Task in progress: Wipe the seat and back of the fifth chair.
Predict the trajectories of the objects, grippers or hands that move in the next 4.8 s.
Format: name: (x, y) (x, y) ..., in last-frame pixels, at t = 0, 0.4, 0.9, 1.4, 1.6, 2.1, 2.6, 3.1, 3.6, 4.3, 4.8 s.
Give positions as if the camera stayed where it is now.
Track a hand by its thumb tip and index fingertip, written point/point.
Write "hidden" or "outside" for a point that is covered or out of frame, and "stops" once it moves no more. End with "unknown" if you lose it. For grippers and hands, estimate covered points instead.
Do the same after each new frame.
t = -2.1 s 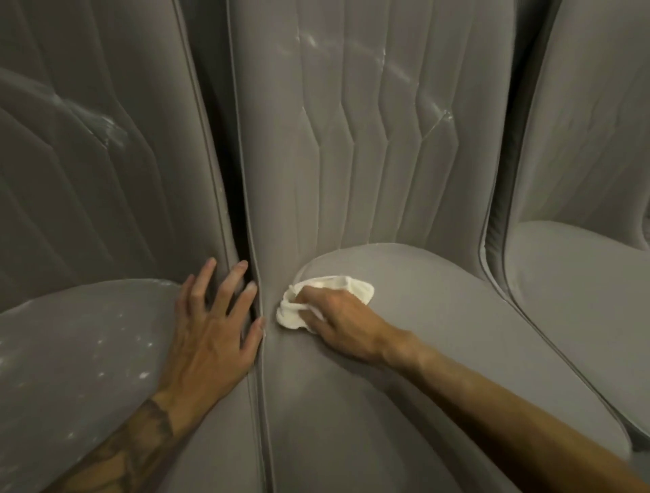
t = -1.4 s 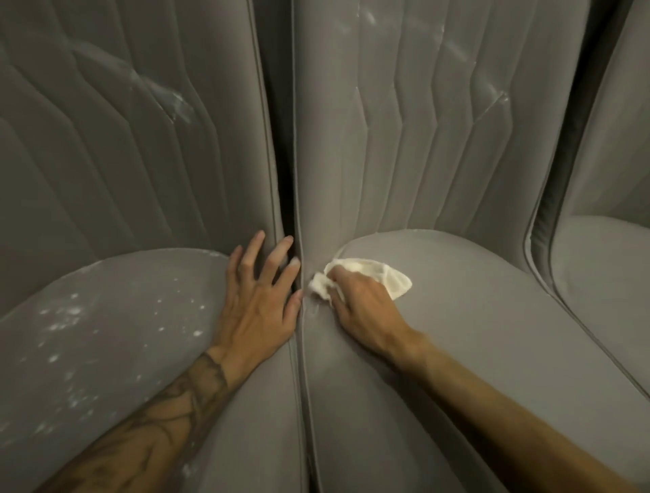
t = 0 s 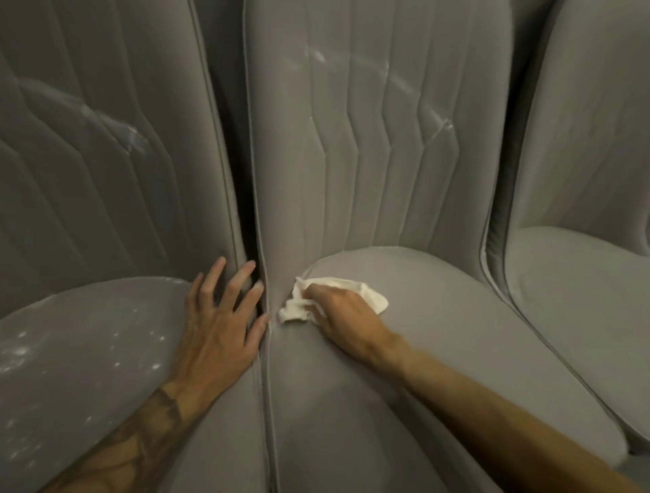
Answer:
white cleaning cloth: (325, 292) (421, 265) (333, 282) (312, 324) (338, 277) (429, 116) (439, 88) (434, 60) (415, 120) (425, 105) (411, 151)
left hand: (261, 313)/(251, 284) (263, 312)/(255, 283) (263, 312)/(254, 284) (260, 312)/(252, 287) (260, 303)/(251, 280) (283, 99)/(259, 47) (288, 53)/outside (287, 58)/outside stops
right hand: (307, 309)/(307, 304) (397, 250)/(397, 240) (303, 296)/(302, 296) (300, 349)/(292, 338) (333, 296)/(326, 288) (441, 95)/(440, 80) (435, 88)/(447, 51) (433, 49)/(444, 46) (419, 97)/(428, 104) (435, 68)/(443, 77) (414, 123)/(420, 127)

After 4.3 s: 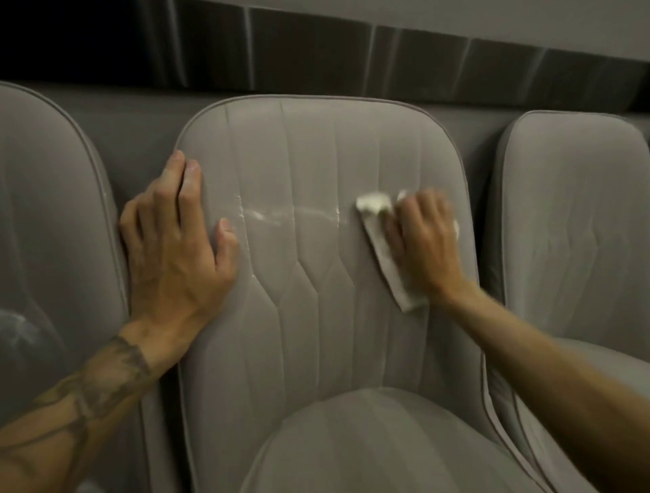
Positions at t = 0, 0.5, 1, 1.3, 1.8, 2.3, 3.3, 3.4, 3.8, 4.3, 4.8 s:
white cleaning cloth: (386, 242) (379, 289) (372, 307) (366, 343) (359, 327) (340, 208) (325, 242) (326, 331) (334, 188) (330, 266) (303, 158)
right hand: (390, 208)/(401, 213) (377, 260)/(386, 261) (368, 278)/(374, 277) (366, 324)/(370, 325) (357, 310)/(361, 307) (352, 177)/(360, 186) (335, 213)/(343, 215) (323, 307)/(334, 311) (344, 155)/(352, 161) (341, 233)/(348, 239) (313, 114)/(323, 121)

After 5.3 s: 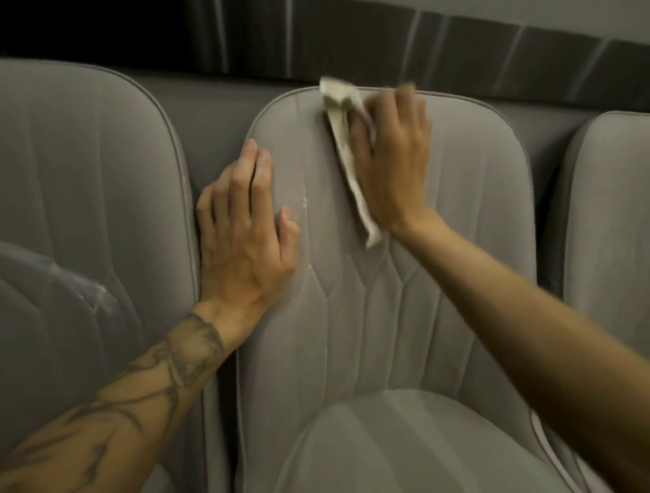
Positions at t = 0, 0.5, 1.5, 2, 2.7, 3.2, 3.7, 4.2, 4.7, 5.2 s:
white cleaning cloth: (346, 147) (343, 207) (340, 150) (299, 142) (269, 334) (257, 386) (271, 331) (293, 199) (287, 340) (445, 433)
left hand: (280, 211)/(256, 153) (280, 211)/(256, 153) (277, 210)/(258, 155) (215, 183)/(202, 134) (201, 184)/(195, 144) (199, 185)/(196, 147) (200, 187)/(196, 151) (203, 186)/(195, 150) (202, 187)/(197, 154) (214, 193)/(199, 159)
right hand: (360, 109)/(369, 117) (358, 172)/(365, 181) (353, 100)/(360, 108) (306, 83)/(317, 92) (260, 293)/(274, 288) (260, 354)/(269, 341) (277, 293)/(288, 290) (308, 158)/(315, 161) (302, 303)/(306, 312) (464, 427)/(468, 411)

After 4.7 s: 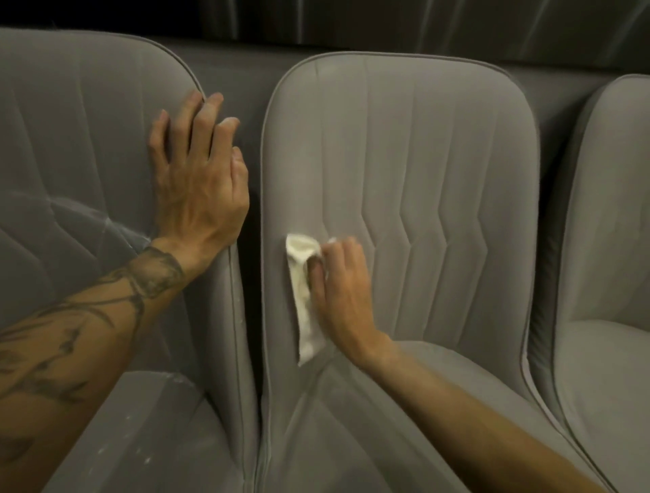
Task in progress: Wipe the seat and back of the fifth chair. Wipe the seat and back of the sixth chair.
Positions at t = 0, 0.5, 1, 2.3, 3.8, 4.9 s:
white cleaning cloth: (306, 290) (443, 377) (369, 364) (272, 443) (178, 445) (165, 419)
left hand: (231, 151)/(226, 121) (243, 156)/(229, 125) (277, 426)/(272, 413) outside outside outside
right hand: (319, 258)/(321, 267) (460, 371)/(465, 358) (377, 348)/(377, 340) (289, 428)/(296, 405) (186, 448)/(208, 440) (153, 419)/(181, 404)

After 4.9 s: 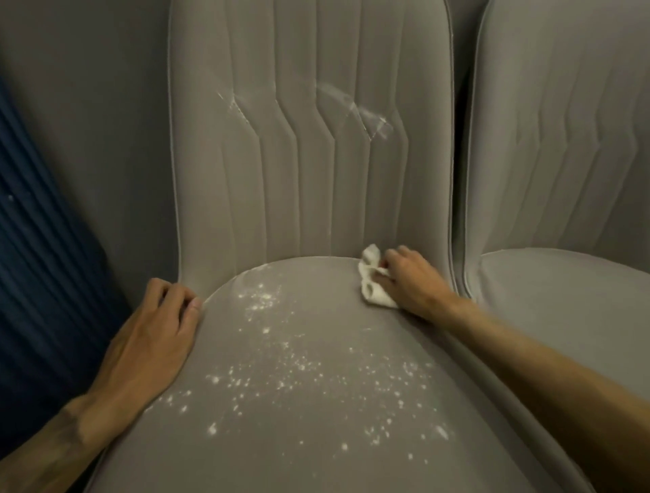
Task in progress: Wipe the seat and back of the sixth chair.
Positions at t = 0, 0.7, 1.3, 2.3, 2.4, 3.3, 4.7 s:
white cleaning cloth: (376, 278) (306, 282) (271, 306) (255, 301) (258, 282) (267, 309) (364, 345)
left hand: (196, 298)/(194, 312) (202, 301)/(202, 298) (196, 297)/(205, 296) (187, 296)/(202, 295) (187, 296)/(204, 294) (176, 292)/(204, 288) (187, 295)/(206, 292)
right hand: (372, 274)/(384, 270) (304, 274)/(316, 270) (266, 298)/(277, 295) (249, 292)/(260, 289) (251, 271)/(263, 269) (261, 296)/(274, 293) (357, 334)/(362, 328)

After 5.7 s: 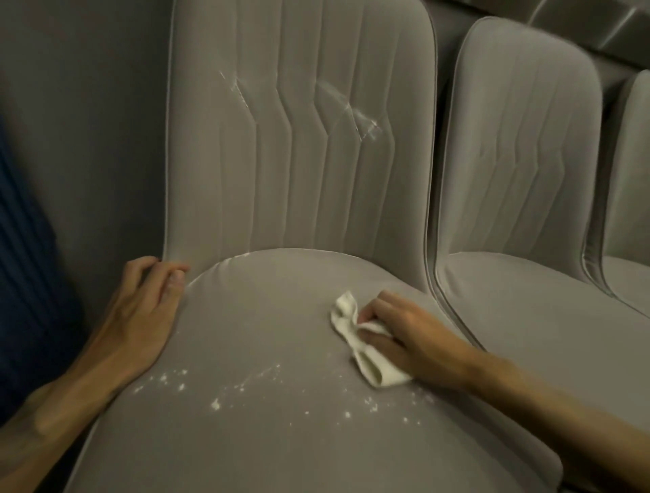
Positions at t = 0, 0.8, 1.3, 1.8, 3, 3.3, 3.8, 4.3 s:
white cleaning cloth: (363, 343) (262, 322) (198, 343) (167, 378) (145, 394) (134, 464) (189, 373) (245, 342)
left hand: (174, 274)/(188, 276) (175, 273)/(189, 273) (162, 268)/(188, 268) (147, 256)/(189, 264) (166, 287)/(184, 267) (175, 290)/(185, 270) (179, 291)/(187, 269) (184, 288)/(188, 271)
right hand: (359, 332)/(360, 328) (261, 309)/(269, 303) (193, 326)/(203, 320) (155, 360)/(160, 348) (129, 376)/(132, 364) (110, 448)/(110, 432) (176, 359)/(177, 348) (236, 329)/(241, 320)

